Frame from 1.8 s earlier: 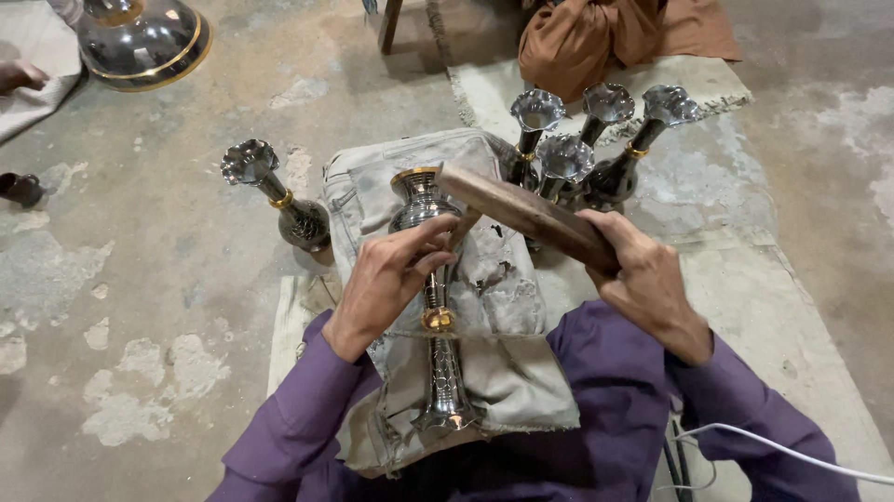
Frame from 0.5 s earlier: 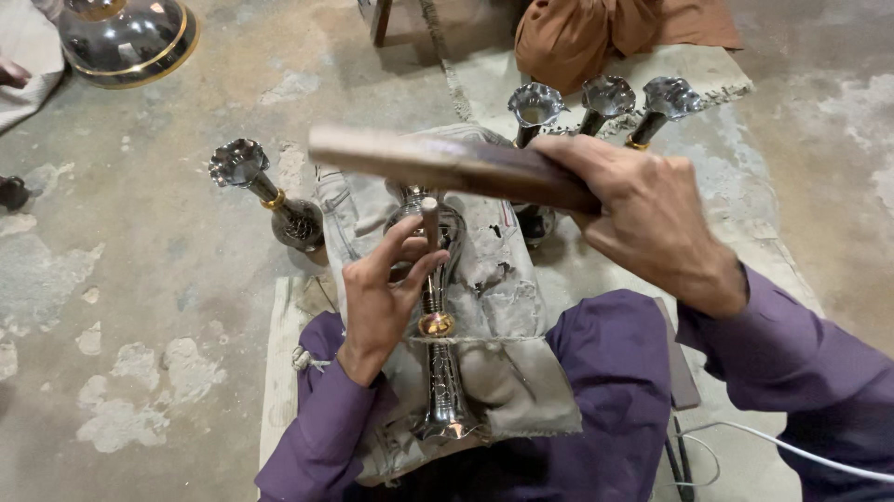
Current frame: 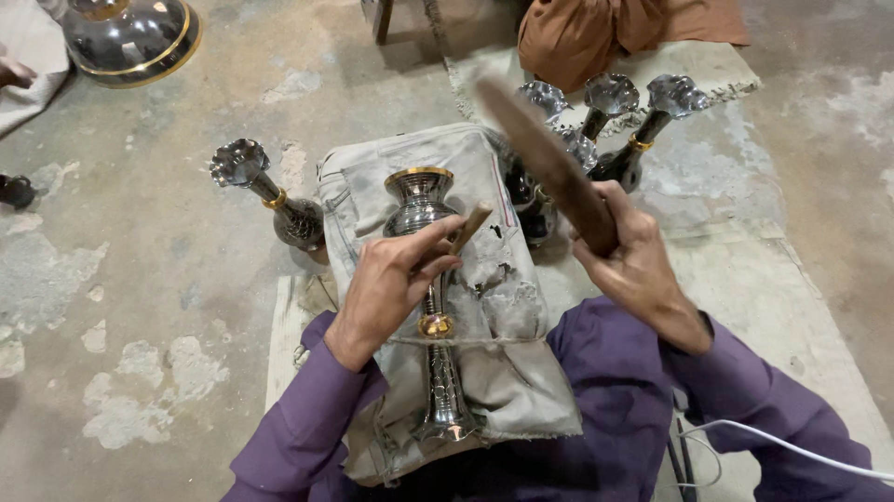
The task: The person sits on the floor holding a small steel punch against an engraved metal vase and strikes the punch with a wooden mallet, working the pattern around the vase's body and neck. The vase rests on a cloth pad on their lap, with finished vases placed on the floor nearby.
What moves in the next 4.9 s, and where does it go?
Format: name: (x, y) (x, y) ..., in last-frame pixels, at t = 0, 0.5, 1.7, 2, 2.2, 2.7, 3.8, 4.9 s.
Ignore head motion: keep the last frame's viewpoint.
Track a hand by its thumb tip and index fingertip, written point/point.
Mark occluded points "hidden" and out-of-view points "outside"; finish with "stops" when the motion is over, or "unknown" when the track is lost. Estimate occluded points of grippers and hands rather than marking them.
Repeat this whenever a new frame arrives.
wooden mallet stick: (552, 167) (640, 239) (558, 239) (556, 222) (597, 186) (533, 192) (511, 170) (556, 240)
small steel punch: (467, 231) (484, 259) (496, 246) (486, 239) (482, 237) (445, 237) (454, 230) (499, 251)
left hand: (458, 260)/(460, 215) (467, 282)/(489, 244) (472, 267)/(496, 230) (470, 264)/(486, 221) (468, 262)/(482, 216) (445, 259)/(436, 217) (450, 259)/(448, 216) (474, 271)/(502, 239)
right hand: (579, 239)/(573, 195) (578, 284)/(594, 252) (571, 281)/(581, 255) (580, 268)/(585, 238) (587, 254)/(600, 221) (595, 242)/(582, 188) (584, 217)/(568, 167) (568, 300)/(570, 272)

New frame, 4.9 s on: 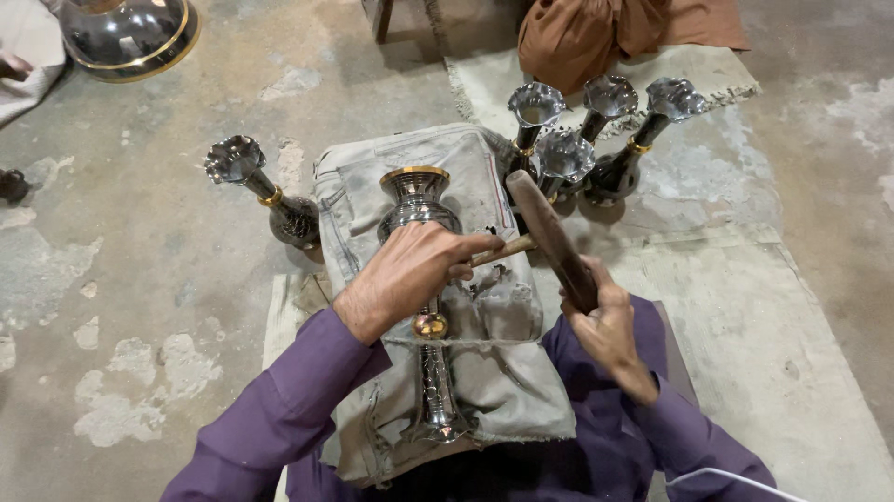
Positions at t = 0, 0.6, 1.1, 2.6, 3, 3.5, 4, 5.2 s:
wooden mallet stick: (553, 241) (721, 240) (587, 166) (566, 233) (547, 218) (555, 208) (549, 299) (570, 333)
small steel punch: (496, 252) (444, 216) (465, 229) (477, 237) (474, 235) (477, 234) (387, 252) (382, 252)
left hand: (471, 272)/(499, 240) (438, 249)/(442, 197) (454, 255)/(465, 210) (459, 259)/(478, 220) (459, 258)/(477, 211) (462, 255)/(478, 212) (408, 277)/(387, 242) (405, 282)/(383, 240)
right hand: (564, 302)/(567, 274) (579, 300)/(608, 276) (582, 265)/(602, 236) (571, 285)/(595, 247) (581, 277)/(586, 221) (597, 263)/(607, 218) (547, 346)/(548, 310) (523, 386)/(535, 342)

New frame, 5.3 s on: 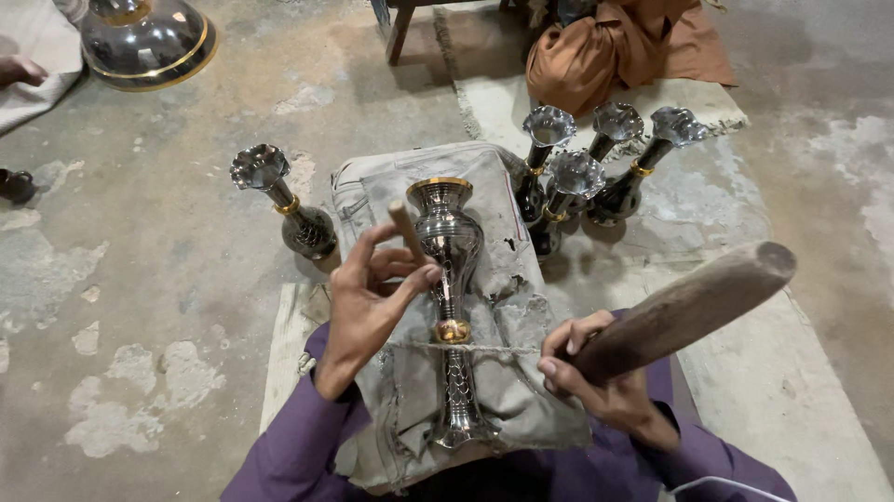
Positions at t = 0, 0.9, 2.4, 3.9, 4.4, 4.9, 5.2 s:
wooden mallet stick: (677, 314) (634, 251) (486, 191) (542, 179) (615, 188) (646, 205) (628, 244)
small steel punch: (411, 237) (506, 267) (437, 234) (479, 238) (494, 247) (499, 259) (499, 268)
left hand: (428, 269)/(410, 226) (475, 277)/(510, 251) (448, 262)/(430, 226) (469, 267)/(470, 222) (480, 274)/(489, 232) (476, 285)/(496, 243) (474, 290)/(497, 256)
right hand: (545, 369)/(563, 345) (594, 306)/(619, 266) (593, 236)/(554, 156) (602, 261)/(596, 202) (593, 289)/(599, 240) (587, 298)/(602, 262) (579, 312)/(592, 274)

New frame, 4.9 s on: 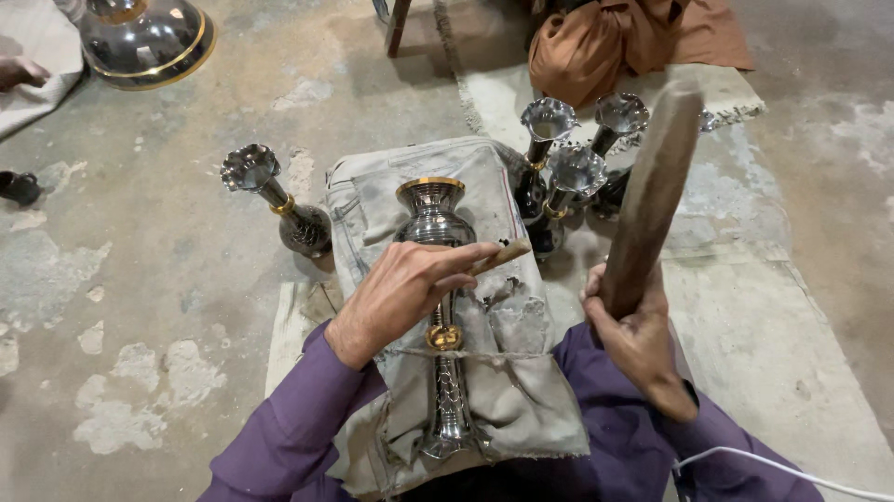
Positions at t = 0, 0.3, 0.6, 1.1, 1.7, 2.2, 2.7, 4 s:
wooden mallet stick: (652, 199) (634, 240) (571, 230) (653, 231) (561, 206) (502, 191) (546, 214) (502, 163)
small steel punch: (497, 258) (498, 267) (489, 247) (511, 264) (486, 244) (452, 236) (427, 254) (460, 242)
left hand: (473, 285)/(493, 242) (471, 290)/(495, 255) (474, 271)/(487, 225) (472, 262)/(516, 246) (468, 266)/(482, 226) (449, 261)/(440, 223) (441, 263)/(416, 235) (455, 262)/(450, 223)
right hand: (591, 296)/(606, 259) (583, 310)/(596, 271) (579, 304)/(594, 263) (585, 301)/(612, 260) (609, 266)/(618, 222) (605, 219)/(578, 166) (611, 228)/(568, 180) (584, 239)/(579, 186)

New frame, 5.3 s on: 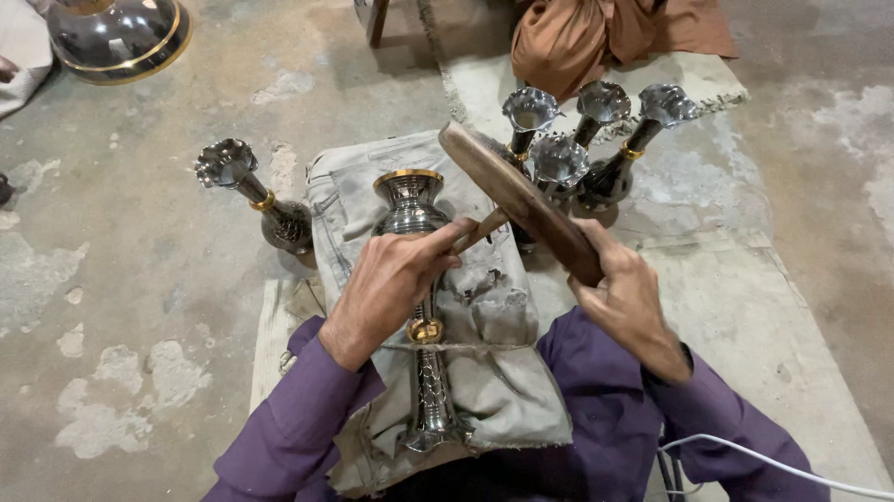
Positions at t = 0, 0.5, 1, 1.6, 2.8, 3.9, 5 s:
wooden mallet stick: (521, 202) (530, 210) (556, 201) (566, 208) (464, 202) (498, 210) (548, 151)
small steel punch: (478, 233) (485, 239) (451, 216) (496, 241) (410, 241) hidden (453, 229)
left hand: (460, 262)/(470, 221) (459, 267)/(476, 226) (441, 245)/(445, 197) (461, 253)/(497, 223) (428, 254)/(403, 225) (424, 257)/(405, 243) (449, 250)/(450, 211)
right hand: (572, 280)/(565, 231) (563, 286)/(566, 248) (561, 281)/(572, 232) (565, 278)/(579, 228) (559, 203)/(518, 158) (559, 189)/(501, 162) (588, 220)/(595, 172)

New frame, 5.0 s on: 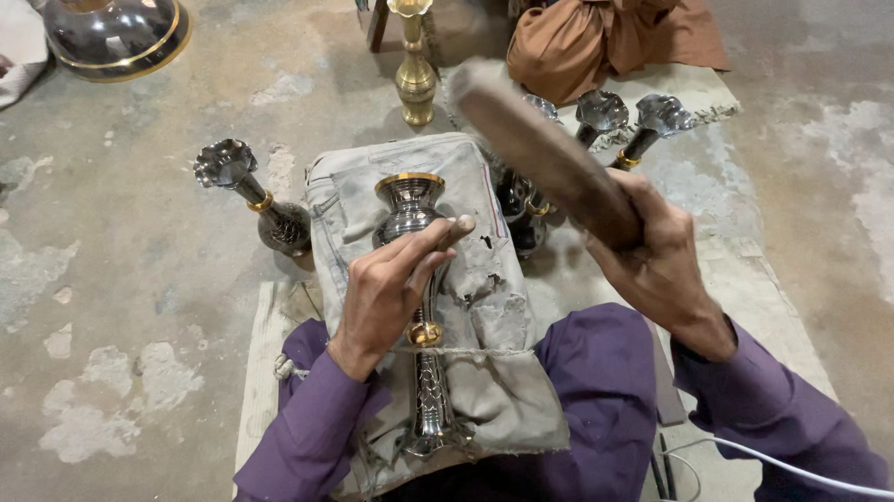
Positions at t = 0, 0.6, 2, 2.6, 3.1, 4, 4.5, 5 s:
wooden mallet stick: (548, 158) (551, 181) (552, 216) (528, 221) (544, 194) (450, 164) (400, 237) (478, 195)
small steel punch: (453, 233) (475, 229) (459, 214) (486, 223) (482, 218) (403, 237) hidden hidden
left hand: (448, 254)/(450, 215) (457, 259)/(469, 212) (452, 237)/(463, 191) (461, 251)/(487, 208) (461, 246)/(477, 204) (424, 248)/(391, 216) (423, 257)/(400, 242) (423, 248)/(390, 239)
right hand: (586, 227)/(594, 180) (569, 245)/(577, 209) (573, 288)/(570, 242) (572, 290)/(568, 224) (596, 254)/(598, 206) (563, 193)/(520, 128) (538, 191)/(460, 169) (551, 189)/(487, 153)

